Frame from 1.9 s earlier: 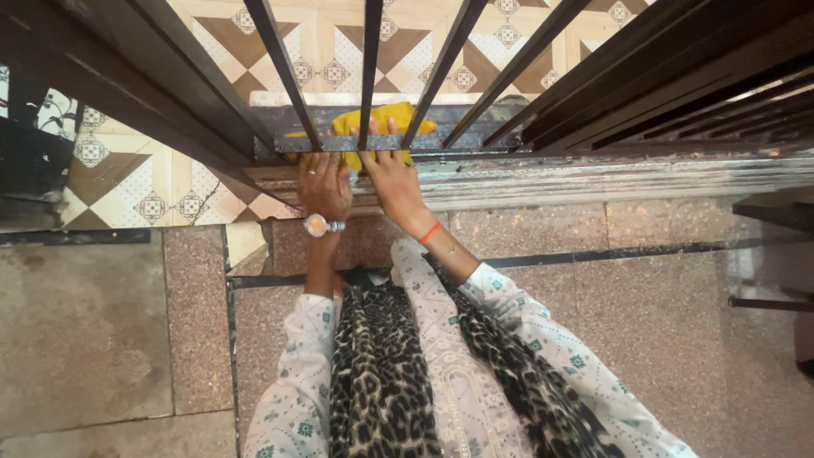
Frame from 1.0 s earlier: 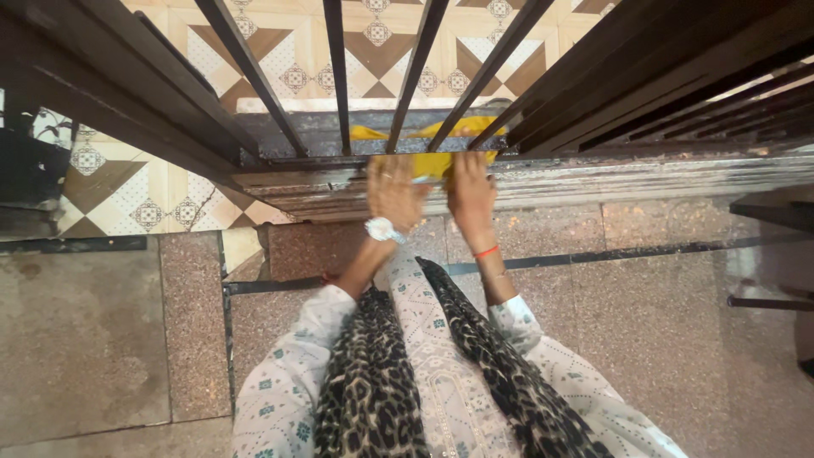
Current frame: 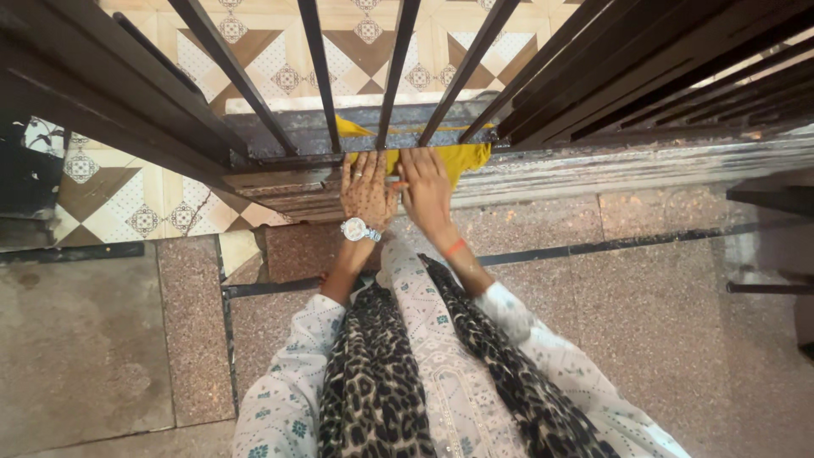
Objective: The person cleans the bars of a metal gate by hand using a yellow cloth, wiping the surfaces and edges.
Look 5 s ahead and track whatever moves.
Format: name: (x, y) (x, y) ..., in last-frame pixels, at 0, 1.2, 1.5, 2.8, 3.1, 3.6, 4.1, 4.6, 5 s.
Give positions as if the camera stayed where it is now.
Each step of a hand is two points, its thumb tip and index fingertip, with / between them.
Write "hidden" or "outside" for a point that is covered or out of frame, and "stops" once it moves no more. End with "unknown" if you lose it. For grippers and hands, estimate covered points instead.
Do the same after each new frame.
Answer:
yellow cloth: (417, 151) (311, 140) (329, 142) (419, 138) (349, 143) (318, 155) (416, 145) (360, 150) (335, 155)
left hand: (402, 180)/(377, 150) (301, 175)/(265, 156) (313, 180)/(281, 154) (428, 156)/(423, 128) (353, 191)/(341, 170) (324, 181)/(309, 163) (437, 176)/(435, 154) (355, 185)/(356, 163) (322, 192)/(321, 168)
right hand: (403, 174)/(404, 150) (281, 169)/(255, 129) (312, 188)/(296, 146) (433, 155)/(438, 139) (365, 162)/(368, 156) (332, 186)/(325, 161) (438, 171)/(445, 149) (379, 182)/(370, 158) (360, 184)/(347, 165)

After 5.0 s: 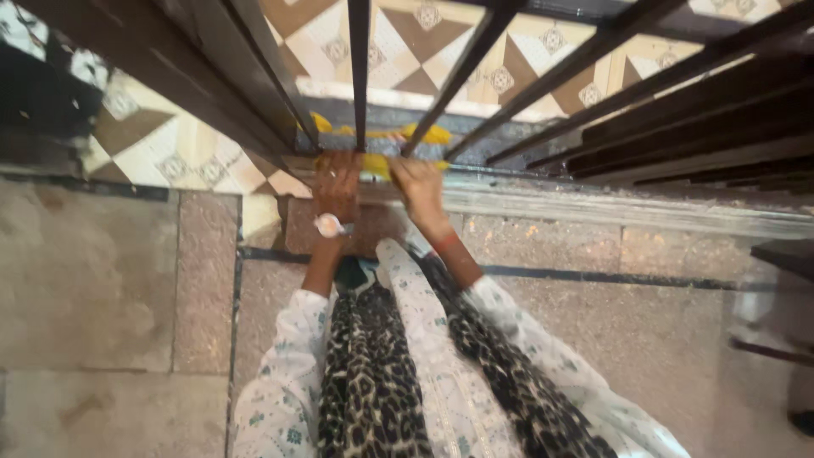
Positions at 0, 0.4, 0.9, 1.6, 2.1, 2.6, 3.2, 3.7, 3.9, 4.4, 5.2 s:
yellow cloth: (378, 146) (439, 157) (427, 160) (313, 143) (391, 166) (461, 157) (397, 148) (333, 148) (346, 153) (473, 150) (363, 142)
left hand: (357, 181)/(360, 157) (436, 185)/(443, 170) (428, 194)/(436, 178) (328, 173)/(313, 149) (412, 210)/(389, 162) (470, 190)/(462, 164) (406, 169)/(390, 144) (349, 165)/(320, 137) (369, 170)/(343, 148) (493, 183)/(477, 141) (357, 161)/(347, 143)
right hand: (398, 179)/(389, 159) (463, 186)/(474, 166) (443, 197)/(466, 159) (333, 167)/(316, 120) (432, 205)/(433, 162) (463, 206)/(485, 162) (406, 203)/(415, 159) (358, 187)/(341, 152) (372, 190)/(365, 167) (492, 190)/(500, 168) (376, 178)/(362, 149)

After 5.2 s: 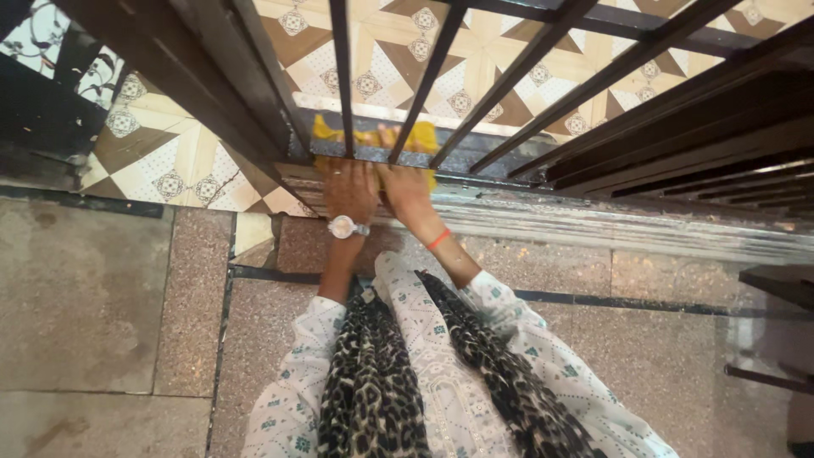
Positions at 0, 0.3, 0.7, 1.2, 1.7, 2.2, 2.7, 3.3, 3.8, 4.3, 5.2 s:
yellow cloth: (376, 150) (360, 150) (463, 155) (478, 154) (467, 158) (447, 150) (410, 150) (392, 144) (379, 156) (375, 157) (401, 161)
left hand: (370, 167)/(361, 151) (367, 193)/(359, 178) (467, 181)/(460, 163) (465, 197)/(465, 184) (473, 181)/(468, 158) (441, 178)/(439, 157) (394, 155)/(387, 127) (375, 191)/(372, 186) (363, 186)/(348, 164) (358, 173)/(343, 159) (397, 170)/(382, 144)
right hand: (387, 185)/(375, 157) (377, 174)/(364, 145) (473, 193)/(478, 170) (476, 211)/(498, 172) (467, 192)/(483, 154) (444, 173)/(454, 132) (395, 212)/(408, 144) (391, 195)/(386, 127) (374, 177)/(363, 139) (381, 190)/(369, 158) (416, 215)/(416, 159)

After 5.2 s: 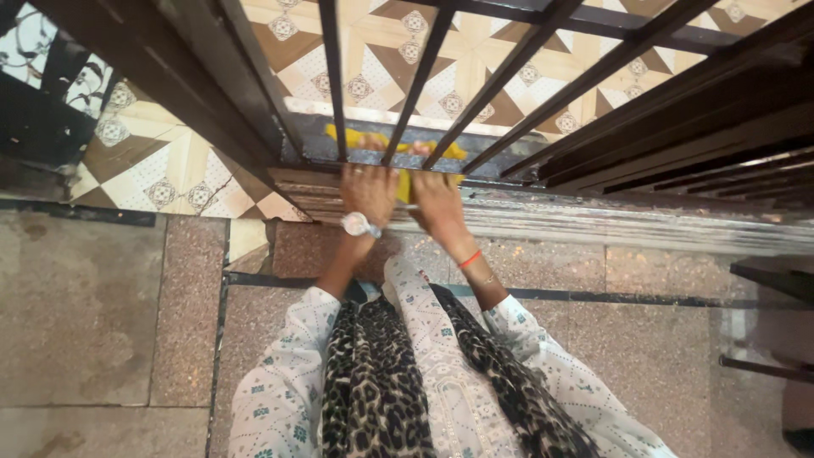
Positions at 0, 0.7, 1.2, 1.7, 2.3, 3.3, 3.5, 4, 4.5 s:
yellow cloth: (399, 159) (482, 166) (477, 166) (429, 159) (382, 158) (388, 154) (396, 163) (438, 172) (463, 168)
left hand: (395, 169)/(380, 143) (487, 211)/(473, 175) (479, 216)/(467, 177) (434, 202)/(421, 167) (374, 193)/(352, 166) (381, 180)/(375, 151) (388, 185)/(378, 168) (424, 194)/(417, 179) (446, 191)/(448, 170)
right hand: (414, 213)/(415, 157) (482, 201)/(508, 152) (474, 201)/(494, 142) (424, 189)/(430, 140) (383, 169)/(374, 126) (390, 189)/(396, 170) (406, 190)/(409, 164) (450, 199)/(452, 185) (473, 197)/(476, 179)

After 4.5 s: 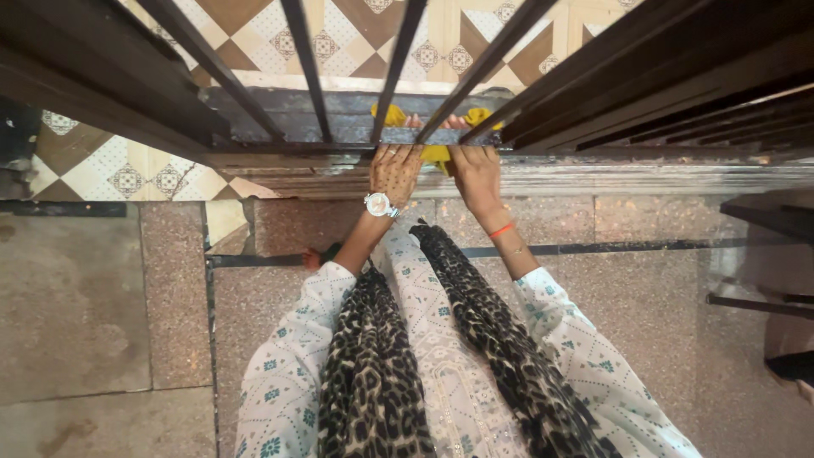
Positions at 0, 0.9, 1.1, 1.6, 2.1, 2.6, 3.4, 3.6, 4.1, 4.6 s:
yellow cloth: (435, 135) (427, 133) (405, 132) (340, 134) (351, 135) (411, 143) (423, 144) (382, 137) (351, 133) (345, 129)
left hand: (419, 161)/(419, 138) (396, 160)/(403, 143) (372, 160)/(378, 141) (311, 164)/(311, 142) (318, 163)/(317, 142) (382, 170)/(387, 149) (387, 167)/(389, 144) (339, 162)/(336, 140) (323, 164)/(310, 137) (325, 161)/(309, 135)
right hand: (448, 165)/(449, 146) (427, 163)/(424, 128) (406, 165)/(403, 140) (337, 164)/(328, 146) (349, 170)/(337, 153) (411, 170)/(407, 155) (405, 177)/(418, 139) (367, 176)/(368, 130) (329, 157)/(321, 110) (326, 135)/(313, 101)

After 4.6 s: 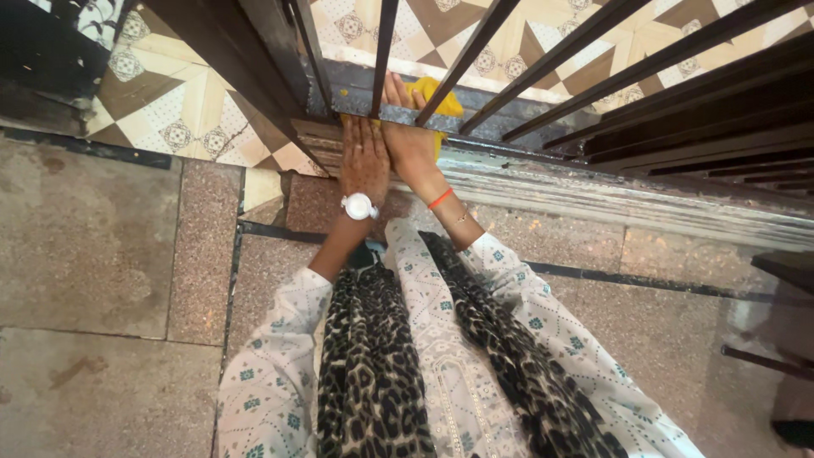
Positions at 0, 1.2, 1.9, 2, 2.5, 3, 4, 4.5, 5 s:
yellow cloth: (407, 116) (425, 119) (431, 122) (432, 122) (422, 199) outside (520, 75) (510, 130) (682, 49)
left hand: (380, 145)/(369, 117) (402, 147)/(391, 120) (397, 149)/(392, 118) (396, 152)/(392, 118) (431, 214)/(425, 189) (388, 55)/(369, 11) (441, 69)/(424, 46) (480, 68)/(464, 40) (443, 65)/(438, 69)
right hand: (388, 119)/(381, 83) (409, 157)/(424, 79) (427, 150)/(419, 95) (431, 146)/(418, 104) (438, 192)/(422, 178) outside (530, 49)/(523, 36) (513, 146)/(510, 130) (725, 30)/(717, 8)

